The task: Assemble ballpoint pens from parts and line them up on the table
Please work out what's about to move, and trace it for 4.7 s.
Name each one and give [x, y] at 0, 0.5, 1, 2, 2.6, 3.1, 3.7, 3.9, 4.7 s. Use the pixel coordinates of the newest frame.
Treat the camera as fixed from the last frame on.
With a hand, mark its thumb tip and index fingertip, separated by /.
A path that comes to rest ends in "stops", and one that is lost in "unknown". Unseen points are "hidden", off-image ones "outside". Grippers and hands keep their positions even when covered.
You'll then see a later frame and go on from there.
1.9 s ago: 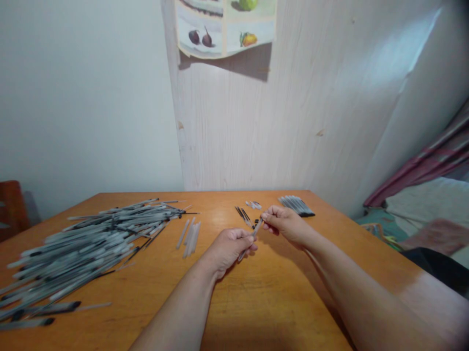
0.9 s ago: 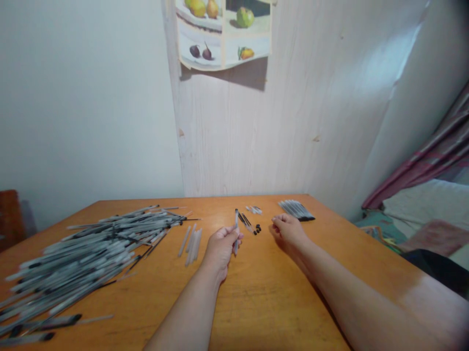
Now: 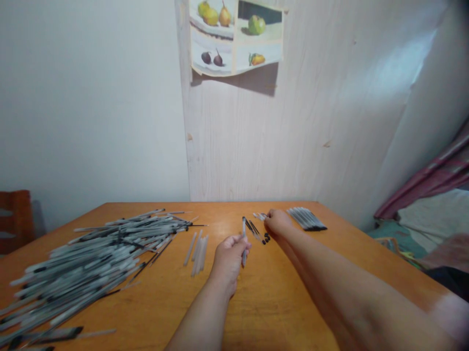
clear pen with black end cap: [244, 241] [244, 242] [245, 241] [242, 237] [232, 229] [238, 234] [242, 235] [242, 236] [246, 237]
left hand: [250, 237]/[248, 241] [250, 238]/[249, 241] [250, 239]/[249, 244] [247, 236]/[246, 236] [239, 227]/[234, 228] [243, 229]/[238, 231] [249, 232]/[245, 234] [250, 232]/[246, 236] [256, 233]/[250, 237]
right hand: [269, 220]/[268, 221] [276, 229]/[277, 229] [285, 229]/[284, 232] [278, 220]/[279, 223] [258, 260]/[261, 263] [254, 257]/[257, 260] [257, 256]/[260, 260] [258, 254]/[261, 259] [264, 254]/[265, 261]

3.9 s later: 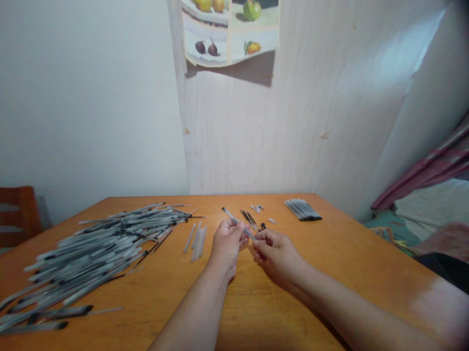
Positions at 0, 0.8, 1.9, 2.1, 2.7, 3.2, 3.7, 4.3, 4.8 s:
clear pen with black end cap: [238, 225] [242, 226] [240, 226] [241, 227] [250, 224] [259, 237] [261, 240] [299, 201] [311, 205]
left hand: [246, 222]/[242, 225] [251, 222]/[246, 227] [244, 223]/[242, 225] [245, 225]/[242, 226] [254, 231]/[254, 228] [253, 241]/[258, 239] [253, 242]/[259, 240] [248, 238]/[247, 227] [247, 239]/[247, 231]
right hand: [253, 242]/[256, 246] [258, 241]/[260, 248] [259, 245]/[261, 250] [259, 247]/[262, 253] [270, 229]/[268, 233] [278, 231]/[279, 241] [278, 243]/[280, 248] [311, 210]/[312, 218] [323, 212]/[320, 219]

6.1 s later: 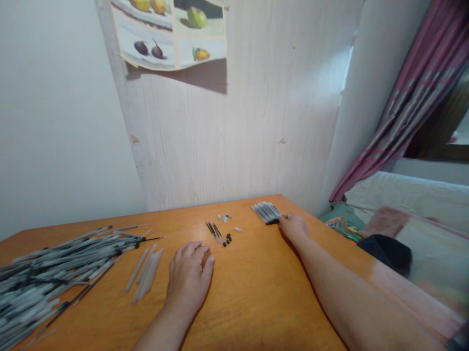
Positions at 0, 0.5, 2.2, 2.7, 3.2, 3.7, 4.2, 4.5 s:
left hand: [209, 258]/[209, 252] [210, 258]/[209, 252] [208, 258]/[208, 252] [209, 258]/[209, 252] [208, 257]/[209, 252] [204, 255]/[206, 250] [180, 251]/[181, 244] [166, 257]/[165, 248]

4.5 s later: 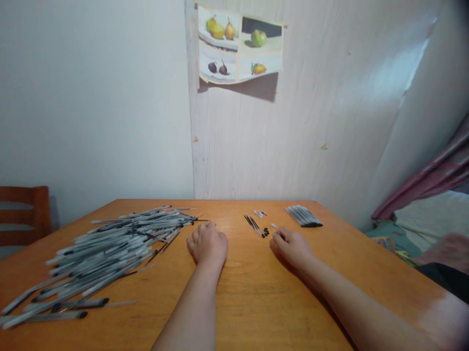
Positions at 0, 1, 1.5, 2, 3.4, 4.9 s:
bunch of translucent pen barrels: [200, 239] [223, 228] [236, 218] [237, 219] [237, 226] [237, 226]
translucent pen barrel: hidden hidden hidden hidden [228, 226] [262, 228]
left hand: [217, 234]/[214, 227] [226, 237]/[229, 235] [237, 227]/[237, 227] [242, 227]/[237, 223] [228, 235]/[222, 235] [257, 236]/[253, 235]
right hand: [276, 236]/[278, 244] [279, 236]/[279, 243] [277, 235]/[278, 242] [278, 235]/[278, 242] [278, 234]/[279, 243] [276, 228]/[273, 220]

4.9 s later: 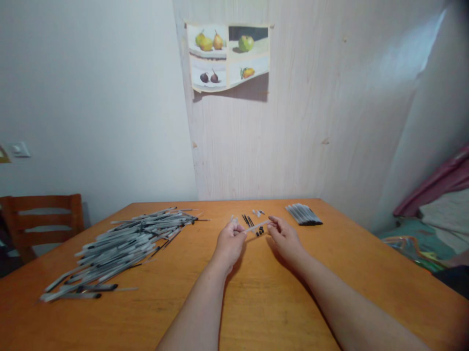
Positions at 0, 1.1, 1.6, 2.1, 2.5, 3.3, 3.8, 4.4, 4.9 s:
translucent pen barrel: [256, 227] [228, 231] [225, 229] [227, 227] [229, 228] [232, 232] [237, 228] [239, 228] [240, 223]
black ink refill: [251, 221] [251, 221] [251, 221] [251, 221] [248, 220] [241, 220] [234, 224] [240, 214] [259, 202]
left hand: [247, 234]/[244, 233] [230, 217]/[230, 225] [225, 218]/[226, 224] [226, 218]/[228, 222] [227, 219]/[229, 224] [231, 221]/[232, 226] [233, 218]/[236, 220] [236, 219]/[238, 220] [245, 225]/[247, 224]
right hand: [269, 227]/[269, 219] [275, 230]/[272, 232] [265, 231]/[264, 234] [253, 224]/[254, 225] [253, 232]/[253, 228] [244, 225]/[247, 226] [240, 232]/[242, 237] [255, 206]/[257, 213] [274, 188]/[279, 192]

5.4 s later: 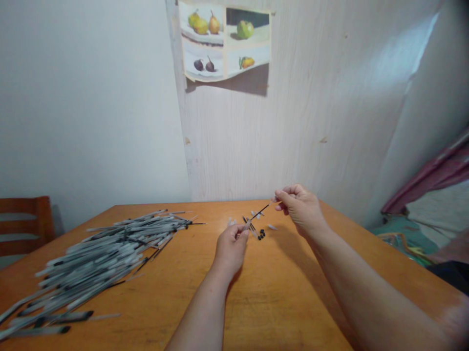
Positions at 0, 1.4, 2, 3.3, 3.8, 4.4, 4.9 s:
translucent pen barrel: [244, 228] [245, 243] [243, 241] [242, 242] [244, 244] [248, 240] [249, 240]
black ink refill: [260, 212] [247, 239] [244, 238] [243, 240] [245, 242] [249, 239] [249, 239]
small black end cap: [263, 232] [263, 232] [263, 232] [270, 233] [260, 219] [258, 223] [256, 225]
left hand: [249, 233]/[252, 231] [253, 232]/[254, 235] [249, 232]/[252, 233] [248, 233]/[250, 234] [253, 234]/[255, 236] [257, 237]/[258, 240] [257, 237]/[258, 241]
right hand: [277, 191]/[282, 195] [253, 213]/[252, 226] [267, 215]/[266, 221] [273, 237]/[273, 238] [263, 217]/[263, 218] [259, 221]/[261, 222] [259, 223]/[261, 224]

